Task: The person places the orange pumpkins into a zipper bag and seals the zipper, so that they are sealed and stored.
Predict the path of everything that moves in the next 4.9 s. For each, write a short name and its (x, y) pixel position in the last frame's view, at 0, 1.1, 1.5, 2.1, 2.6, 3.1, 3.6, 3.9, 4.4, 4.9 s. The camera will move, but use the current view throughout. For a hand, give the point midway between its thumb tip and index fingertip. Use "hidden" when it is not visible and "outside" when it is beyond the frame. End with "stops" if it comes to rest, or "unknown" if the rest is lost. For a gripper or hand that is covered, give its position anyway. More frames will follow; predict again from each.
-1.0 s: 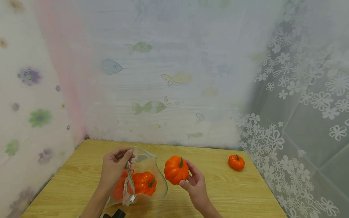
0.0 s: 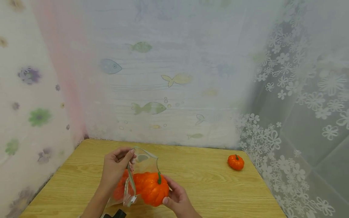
small orange pumpkin: (154, 189) (151, 182) (149, 175) (150, 170) (152, 168) (151, 168) (150, 166) (150, 166) (148, 163) (146, 160)
left hand: (134, 150) (139, 154) (139, 151) (140, 151) (141, 151) (141, 150) (141, 150) (141, 150) (142, 149) (141, 147)
right hand: (159, 183) (154, 176) (151, 171) (150, 167) (153, 166) (152, 166) (150, 165) (149, 164) (147, 161) (147, 160)

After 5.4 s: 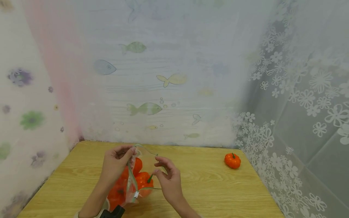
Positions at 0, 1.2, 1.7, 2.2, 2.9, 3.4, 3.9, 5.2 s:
small orange pumpkin: (232, 160) (232, 160) (232, 160) (232, 160) (234, 160) (233, 159) (233, 160) (223, 161)
right hand: (153, 163) (205, 163) (220, 165) (230, 166) (236, 163) (235, 160) (236, 161) (226, 162)

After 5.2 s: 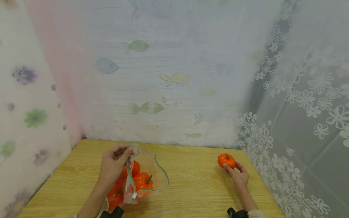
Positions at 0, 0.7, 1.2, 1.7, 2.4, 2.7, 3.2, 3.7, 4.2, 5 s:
clear zipper bag with green seal: (136, 177) (135, 177) (133, 176) (132, 169) (133, 176) (132, 176) (132, 176) (133, 177) (130, 176) (130, 176)
small orange pumpkin: (226, 161) (213, 166) (201, 173) (187, 175) (170, 187) (165, 185) (157, 182) (148, 181) (143, 174) (143, 169)
right hand: (228, 162) (215, 168) (203, 174) (190, 176) (174, 186) (169, 183) (161, 181) (153, 178) (148, 171) (147, 166)

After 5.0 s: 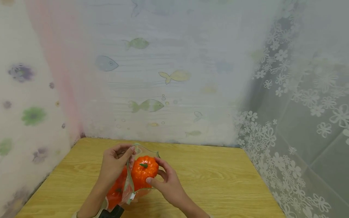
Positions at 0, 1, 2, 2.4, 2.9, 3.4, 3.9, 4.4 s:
small orange pumpkin: (145, 170) (146, 166) (145, 167) (139, 156) (139, 158) (139, 158) (139, 158) (139, 164)
right hand: (148, 166) (149, 163) (147, 164) (145, 156) (144, 160) (160, 151) (156, 155) (154, 159)

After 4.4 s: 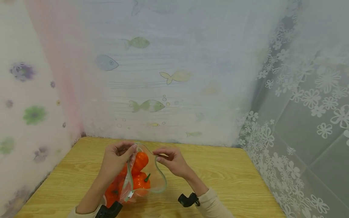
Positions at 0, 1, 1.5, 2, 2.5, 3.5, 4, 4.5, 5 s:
clear zipper bag with green seal: (135, 175) (130, 178) (135, 172) (140, 167) (156, 174) (174, 163) (162, 168) (156, 159) (156, 158)
small orange pumpkin: hidden hidden hidden hidden (172, 184) (188, 177) (175, 180) (168, 170) (168, 170)
small orange pumpkin: (140, 161) (140, 159) (148, 154) (153, 151) (175, 163) (197, 155) (182, 159) (175, 151) (176, 151)
left hand: (135, 146) (121, 157) (114, 177) (117, 168) (118, 162) (132, 133) (123, 142) (122, 133) (123, 132)
right hand: (154, 157) (156, 148) (162, 140) (168, 135) (188, 139) (206, 133) (195, 137) (190, 131) (189, 132)

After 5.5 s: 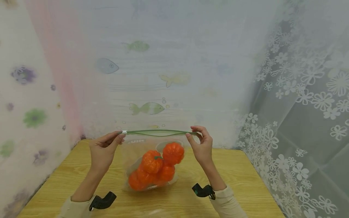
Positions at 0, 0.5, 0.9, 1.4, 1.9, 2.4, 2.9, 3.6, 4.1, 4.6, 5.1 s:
clear zipper bag with green seal: (154, 160) (158, 166) (159, 166) (162, 171) (161, 172) (161, 172) (156, 166) (155, 164) (158, 168) (156, 165) (153, 162)
small orange pumpkin: (166, 173) (171, 178) (171, 178) hidden hidden hidden hidden hidden hidden hidden hidden
small orange pumpkin: (173, 153) (176, 160) (176, 162) (187, 159) (187, 160) (186, 161) (182, 156) (180, 155) (182, 159) (174, 163) (171, 161)
left hand: (121, 134) (124, 139) (125, 139) (128, 144) (127, 145) (128, 145) (126, 140) (125, 139) (125, 142) (124, 140) (122, 137)
right hand: (187, 131) (169, 138) (151, 136) (141, 142) (134, 144) (132, 145) (131, 140) (136, 138) (141, 141) (144, 140) (147, 138)

